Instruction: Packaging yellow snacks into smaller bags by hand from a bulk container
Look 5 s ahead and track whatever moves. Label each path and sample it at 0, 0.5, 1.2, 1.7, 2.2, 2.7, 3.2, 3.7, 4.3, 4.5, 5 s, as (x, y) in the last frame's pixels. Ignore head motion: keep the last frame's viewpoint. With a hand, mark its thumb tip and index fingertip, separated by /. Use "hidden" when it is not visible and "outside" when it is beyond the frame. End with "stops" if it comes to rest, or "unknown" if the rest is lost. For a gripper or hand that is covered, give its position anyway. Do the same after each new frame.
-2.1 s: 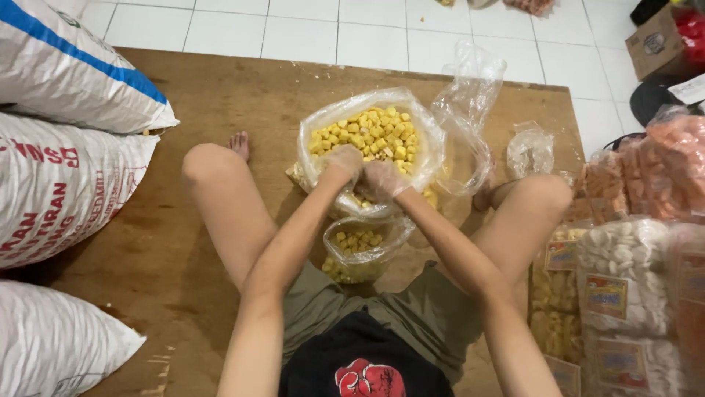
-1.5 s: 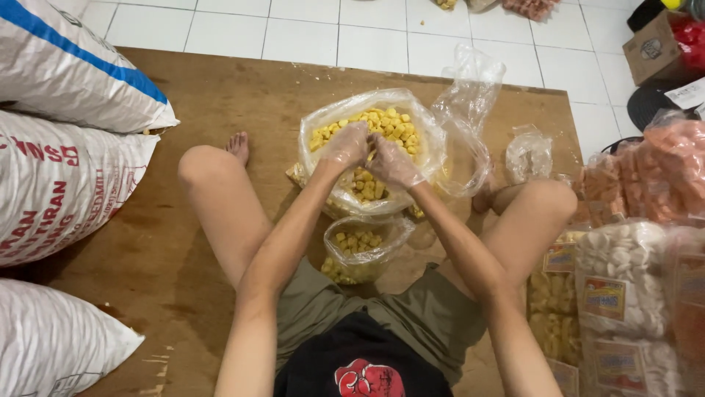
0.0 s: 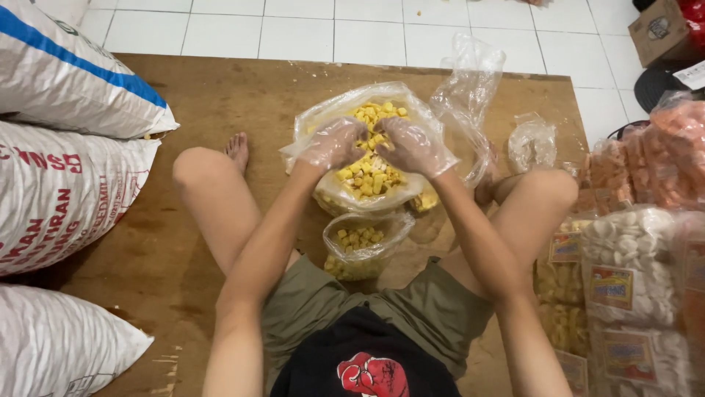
handful of yellow snack cubes: hidden (363, 155) (371, 145) (376, 142) (377, 226) hidden hidden hidden hidden hidden hidden
handful of yellow snack cubes: hidden hidden hidden hidden hidden hidden (366, 163) (372, 142) (373, 192) hidden hidden
left hand: (363, 155)/(364, 145) (350, 158)/(349, 159) (363, 157)/(363, 147) (376, 157)/(375, 146) (360, 171)/(361, 164) (358, 174)/(356, 170) (364, 163)/(358, 167) (368, 157)/(356, 148) (369, 226)/(361, 219) (372, 206)/(366, 204) (364, 171)/(359, 165)
right hand: (377, 152)/(378, 134) (360, 176)/(364, 164) (370, 151)/(366, 145) (382, 157)/(371, 143) (375, 173)/(369, 152) (369, 171)/(370, 162) (367, 164)/(369, 160) (373, 146)/(362, 137) (368, 210)/(357, 193) (372, 194)/(362, 179) (361, 172)/(370, 161)

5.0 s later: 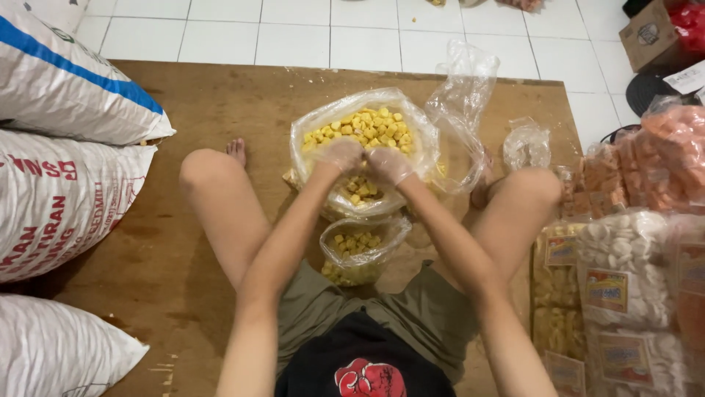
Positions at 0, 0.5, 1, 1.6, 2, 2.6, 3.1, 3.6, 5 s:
handful of yellow snack cubes: hidden (366, 161) (375, 155) (366, 202) (368, 204) (365, 191) hidden hidden hidden
handful of yellow snack cubes: hidden hidden hidden hidden hidden hidden hidden (355, 158) (371, 235)
left hand: (362, 174)/(357, 168) (358, 168)/(357, 166) (372, 161)/(382, 150) (365, 220)/(376, 199) (367, 221)/(374, 203) (364, 216)/(372, 199) (356, 174)/(345, 163) (347, 159)/(347, 155) (366, 180)/(369, 162)
right hand: (359, 176)/(368, 165) (362, 172)/(367, 165) (371, 169)/(375, 163) (371, 219)/(376, 208) (365, 240)/(373, 225) (362, 233)/(370, 221) (369, 180)/(374, 172) (354, 168)/(359, 162) (380, 200)/(373, 187)

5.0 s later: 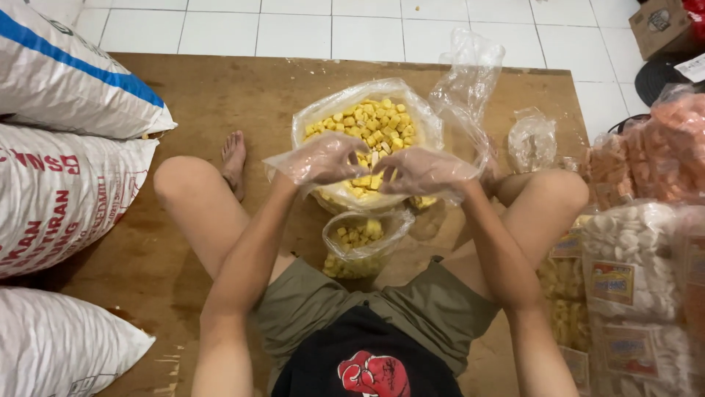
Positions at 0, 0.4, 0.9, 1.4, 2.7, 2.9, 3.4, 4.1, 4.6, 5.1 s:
handful of yellow snack cubes: hidden hidden (367, 159) (372, 146) hidden hidden hidden hidden hidden hidden
handful of yellow snack cubes: hidden hidden hidden hidden hidden hidden (360, 150) (368, 159) (365, 205) hidden
left hand: (368, 172)/(371, 154) (349, 176)/(349, 161) (360, 161)/(360, 163) (365, 156)/(354, 158) (352, 164)/(357, 152) (349, 163)/(348, 157) (351, 141)/(357, 155) (368, 176)/(362, 173) (359, 228)/(357, 221) (376, 177)/(371, 181)
right hand: (382, 193)/(375, 179) (373, 185)/(369, 169) (367, 177)/(372, 170) (377, 157)/(371, 148) (380, 170)/(376, 151) (363, 178)/(364, 165) (355, 160)/(359, 155) (365, 179)/(371, 179) (370, 229)/(374, 224) (377, 182)/(382, 184)

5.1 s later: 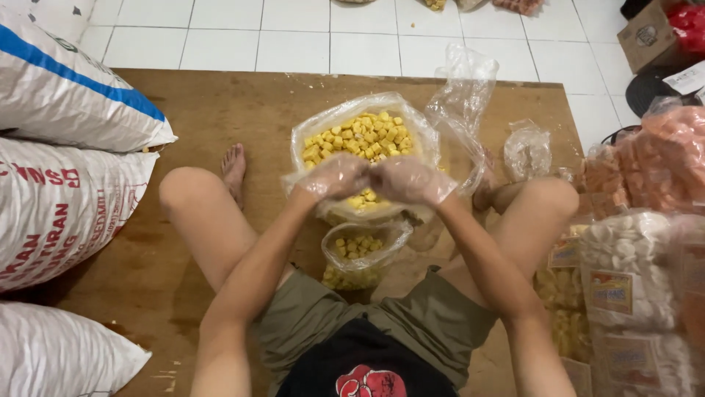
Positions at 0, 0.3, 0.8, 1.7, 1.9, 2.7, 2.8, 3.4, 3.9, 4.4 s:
handful of yellow snack cubes: hidden hidden (362, 161) (380, 162) (374, 192) (368, 203) (367, 202) hidden hidden hidden
handful of yellow snack cubes: hidden hidden hidden hidden hidden hidden hidden hidden (360, 171) (365, 155)
left hand: (376, 188)/(371, 192) (354, 176)/(353, 168) (353, 159)/(355, 161) (381, 169)/(372, 164) (371, 210)/(365, 205) (361, 223)/(363, 216) (363, 218)/(364, 209) (354, 176)/(350, 174) (353, 170)/(356, 173) (360, 169)/(364, 158)
right hand: (376, 194)/(381, 195) (369, 160)/(370, 160) (359, 167)/(362, 165) (372, 179)/(373, 174) (378, 227)/(380, 218) (372, 239)/(377, 233) (371, 238)/(379, 230) (346, 196)/(354, 183) (350, 188)/(356, 183) (363, 170)/(367, 168)

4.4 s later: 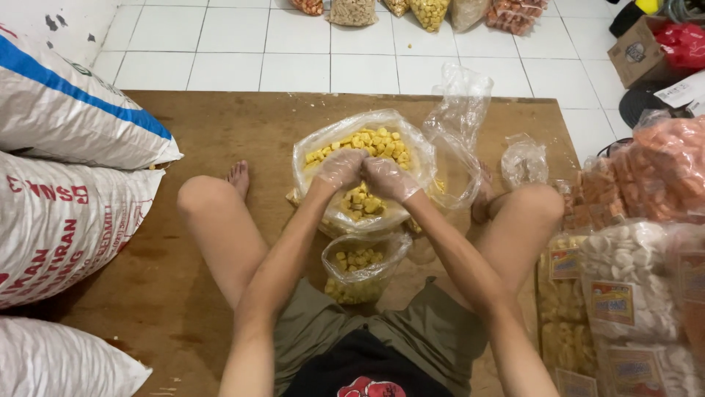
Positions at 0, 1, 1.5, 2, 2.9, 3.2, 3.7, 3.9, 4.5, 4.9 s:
handful of yellow snack cubes: (363, 169) (361, 223) hidden hidden hidden hidden hidden hidden hidden hidden
handful of yellow snack cubes: hidden hidden hidden (360, 189) (361, 155) (363, 161) hidden hidden hidden hidden
left hand: (359, 182)/(363, 171) (355, 243)/(355, 234) (350, 207)/(353, 198) (349, 195)/(346, 195) (355, 167)/(363, 158) (362, 173)/(357, 165) (354, 228)/(359, 217) (354, 217)/(358, 200) (348, 190)/(347, 165) (355, 175)/(353, 164)
right hand: (362, 182)/(366, 181) (367, 253)/(370, 242) (367, 208)/(368, 201) (350, 217)/(358, 204) (347, 159)/(355, 154) (355, 171)/(364, 164) (366, 230)/(364, 220) (368, 219)/(367, 215) (360, 182)/(356, 170) (349, 179)/(354, 173)

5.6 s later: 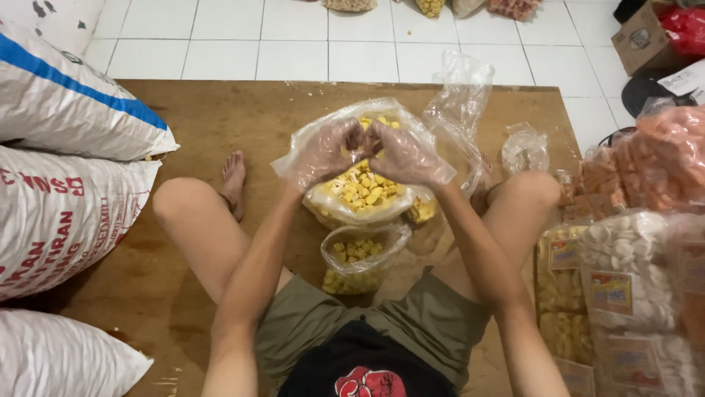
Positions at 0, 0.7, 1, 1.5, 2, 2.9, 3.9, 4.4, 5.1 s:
handful of yellow snack cubes: (363, 139) (370, 201) (370, 218) (370, 212) hidden hidden hidden hidden hidden
handful of yellow snack cubes: hidden hidden hidden hidden hidden (368, 148) (362, 220) hidden hidden
left hand: (369, 156)/(359, 145) (368, 219)/(355, 210) (367, 218)/(360, 217) (366, 213)/(363, 211) (352, 187)/(341, 168) (370, 154)/(363, 152) (354, 232)/(348, 224) (352, 178)/(354, 171) (356, 173)/(360, 162)
right hand: (362, 165)/(367, 152) (368, 234)/(372, 216) (377, 243)/(387, 236) (381, 238)/(384, 231) (382, 182)/(384, 171) (369, 150)/(373, 150) (362, 245)/(373, 241) (372, 187)/(375, 180) (361, 174)/(364, 166)

